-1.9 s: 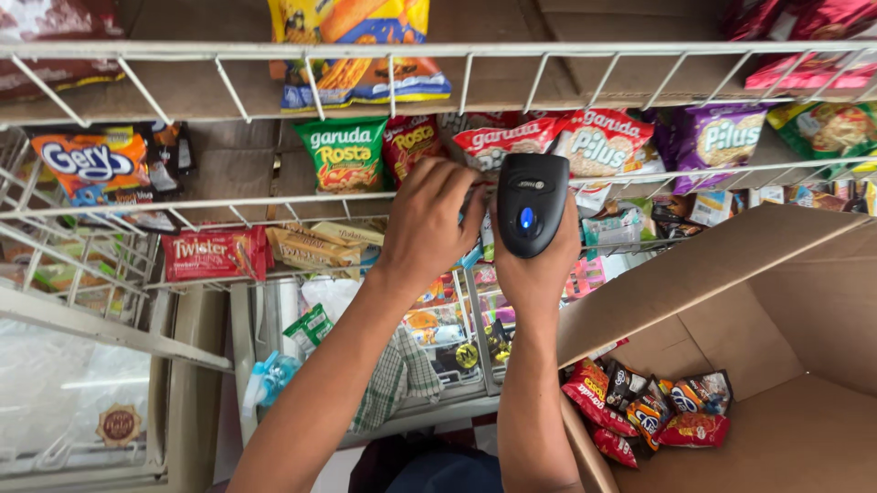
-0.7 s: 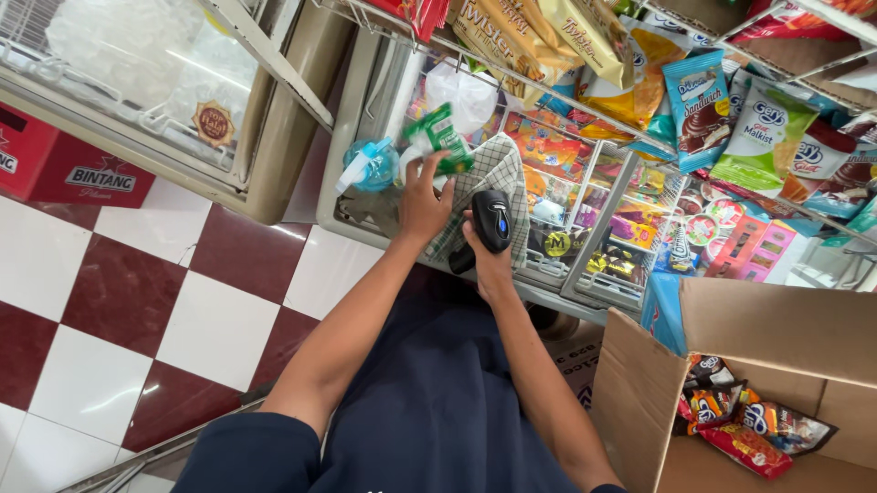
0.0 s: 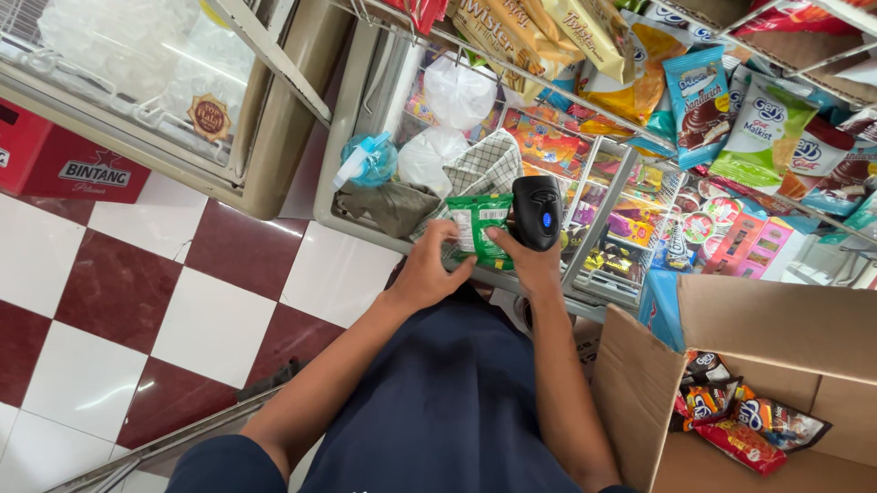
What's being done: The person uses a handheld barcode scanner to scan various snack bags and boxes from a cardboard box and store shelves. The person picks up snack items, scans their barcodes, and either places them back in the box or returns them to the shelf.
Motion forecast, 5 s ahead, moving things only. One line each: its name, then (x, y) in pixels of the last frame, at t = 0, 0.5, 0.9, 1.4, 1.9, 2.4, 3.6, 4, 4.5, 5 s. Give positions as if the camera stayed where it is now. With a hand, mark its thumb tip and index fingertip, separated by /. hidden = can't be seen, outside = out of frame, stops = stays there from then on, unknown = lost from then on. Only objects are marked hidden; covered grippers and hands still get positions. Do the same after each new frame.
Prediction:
black handheld barcode scanner: (536, 212) (534, 222) (533, 226) (506, 233) (480, 240) (549, 210) outside outside outside outside
green Garuda Rosta snack bag: (480, 229) (475, 244) (472, 245) (447, 194) (432, 189) (489, 238) outside outside stops
left hand: (473, 259)/(460, 235) (474, 248)/(472, 230) (472, 248)/(470, 233) (454, 204)/(448, 190) (439, 201)/(431, 180) (488, 271)/(490, 249) outside outside (820, 115)/(856, 94) (837, 437)/(854, 435)
right hand: (490, 234)/(507, 213) (489, 241)/(507, 220) (493, 237)/(508, 222) (477, 245)/(489, 239) (451, 260)/(461, 256) (527, 227)/(527, 210) (782, 62)/(835, 43) (783, 30)/outside (814, 194)/outside outside

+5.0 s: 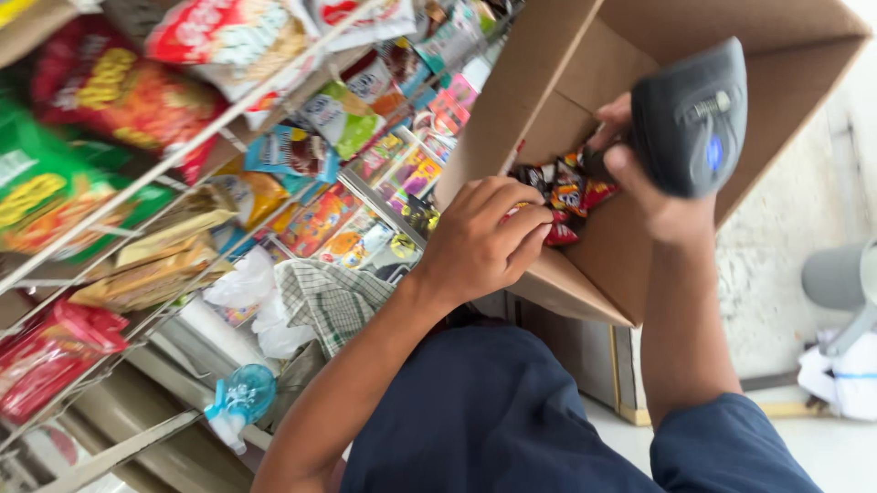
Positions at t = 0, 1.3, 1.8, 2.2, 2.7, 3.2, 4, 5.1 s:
black handheld barcode scanner: (689, 120) (538, 189) (533, 185) (585, 157) (653, 124) (419, 268) (339, 302) (324, 310)
red Garuda Rosta snack bag: hidden (555, 176) (545, 168) (583, 140) (619, 80) (247, 430) (205, 432) outside
red Garuda Rosta snack bag: hidden hidden (512, 188) (539, 166) (555, 119) (376, 285) (300, 285) (300, 285)
left hand: (540, 229)/(541, 217) (545, 205)/(547, 201) (547, 206)/(551, 201) (541, 200)/(544, 196) (521, 233)/(478, 169) (382, 341)/(361, 324) (308, 357)/(299, 349) (293, 377)/(243, 364)
right hand: (604, 154)/(615, 114) (545, 214)/(551, 190) (525, 208)/(536, 188) (558, 183)/(563, 174) (597, 173)/(610, 137) (406, 317)/(406, 295) (333, 334)/(335, 325) (312, 346)/(312, 329)

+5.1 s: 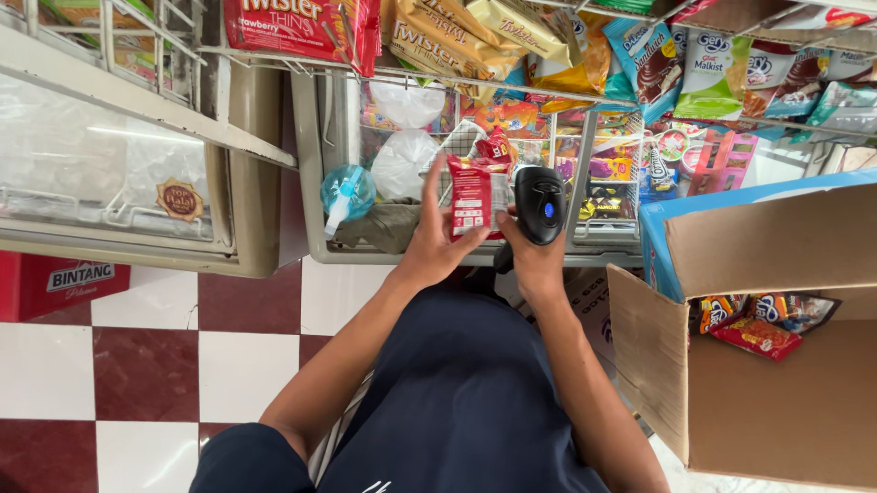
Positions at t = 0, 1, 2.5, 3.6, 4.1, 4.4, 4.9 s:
black handheld barcode scanner: (539, 205) (489, 252) (804, 186) (821, 62) (786, 52) (788, 101) (599, 203)
red Garuda Rosta snack bag: (470, 199) (471, 170) (760, 80) outside outside outside outside
left hand: (477, 226)/(450, 172) (486, 213)/(478, 169) (735, 141)/(724, 66) (716, 43)/outside (720, 48)/outside (735, 54)/outside (509, 200)/(509, 194)
right hand: (498, 218)/(508, 205) (464, 275)/(471, 277) (707, 164)/(759, 135) (757, 74)/outside (740, 76)/outside (719, 104)/(859, 4) (569, 203)/(565, 192)

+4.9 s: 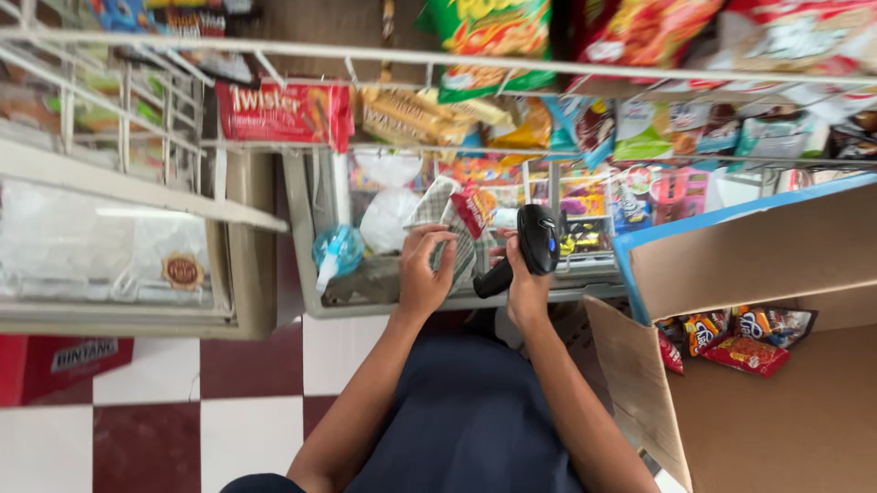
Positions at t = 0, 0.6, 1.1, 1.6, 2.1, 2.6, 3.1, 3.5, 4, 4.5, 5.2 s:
black handheld barcode scanner: (537, 238) (496, 227) (502, 231) (516, 235) (520, 239) (508, 234) (480, 269) (478, 271) (586, 239) (635, 219) (633, 125)
red Garuda Rosta snack bag: (470, 212) (460, 210) (467, 219) (465, 227) (461, 231) (464, 244) (453, 235) (455, 236) (520, 226) (551, 162) (584, 27)
left hand: (453, 241)/(453, 236) (441, 231)/(448, 197) (453, 227)/(456, 207) (460, 239)/(441, 197) (436, 219)/(444, 216) (456, 229)/(456, 230) (445, 219)/(441, 219) (446, 222)/(442, 220) (529, 277)/(528, 268) (551, 220)/(534, 164) (560, 79)/(582, 26)
right hand: (510, 240)/(507, 231) (478, 228)/(477, 215) (470, 240)/(485, 222) (482, 240)/(502, 224) (484, 240)/(499, 235) (474, 238)/(486, 231) (456, 287)/(473, 268) (456, 293)/(470, 272) (542, 248)/(562, 218) (570, 214)/(598, 195) (574, 124)/(627, 97)

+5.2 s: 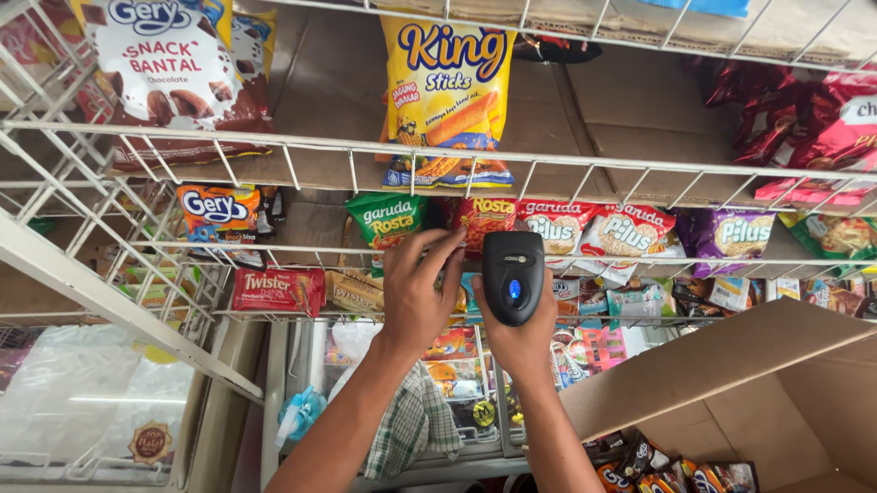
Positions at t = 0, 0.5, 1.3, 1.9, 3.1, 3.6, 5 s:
black handheld barcode scanner: (513, 277) (484, 271) (620, 401) outside outside outside outside
red Garuda Rosta snack bag: (486, 223) (474, 211) (453, 239) stops
orange and black Gery snack bag: hidden hidden hidden (708, 451) (708, 451) (708, 451) outside
large open cardboard box: (733, 425) (733, 425) (733, 425) (733, 425) outside outside outside
left hand: (461, 256)/(461, 230) (452, 260)/(454, 225) (567, 380)/(575, 367) (653, 414)/(702, 407) (735, 488)/(746, 473) outside/(658, 483) outside
right hand: (476, 280)/(505, 261) (465, 289)/(489, 240) (572, 384)/(607, 353) outside/(737, 488) outside outside outside

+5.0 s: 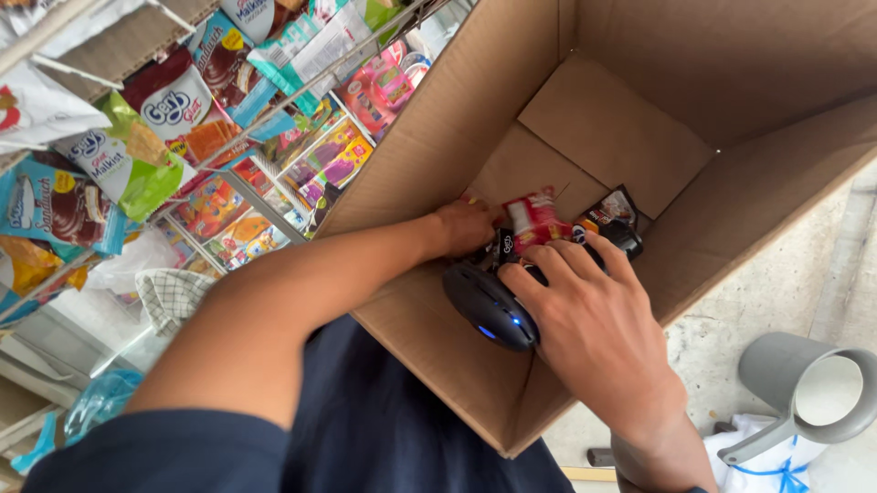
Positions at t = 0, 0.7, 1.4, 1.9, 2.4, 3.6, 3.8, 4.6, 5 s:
black handheld barcode scanner: (491, 307) (639, 289) (496, 345) (374, 358) (223, 322) (130, 418) (119, 422) (107, 409) (106, 422)
red Garuda Rosta snack bag: (482, 212) (448, 273) hidden outside outside outside outside outside outside
orange and black Gery snack bag: (504, 246) hidden hidden outside outside outside outside outside hidden
large open cardboard box: (596, 185) (613, 216) (679, 177) (676, 148) (613, 199) stops
left hand: (478, 247)/(485, 236) (403, 320)/(425, 318) (436, 206)/(430, 150) (228, 251)/(190, 211) (198, 357)/(181, 337) (134, 425)/(146, 404) (137, 419)/(157, 397) (99, 490)/(77, 464) (94, 484)/(73, 463)
right hand: (541, 294)/(514, 271) (668, 326)/(647, 272) (540, 356)/(546, 328) (399, 322)/(390, 310) (208, 352)/(194, 328) (135, 444)/(131, 431) (127, 450)/(123, 438) (123, 446)/(120, 429) (113, 449)/(114, 430)

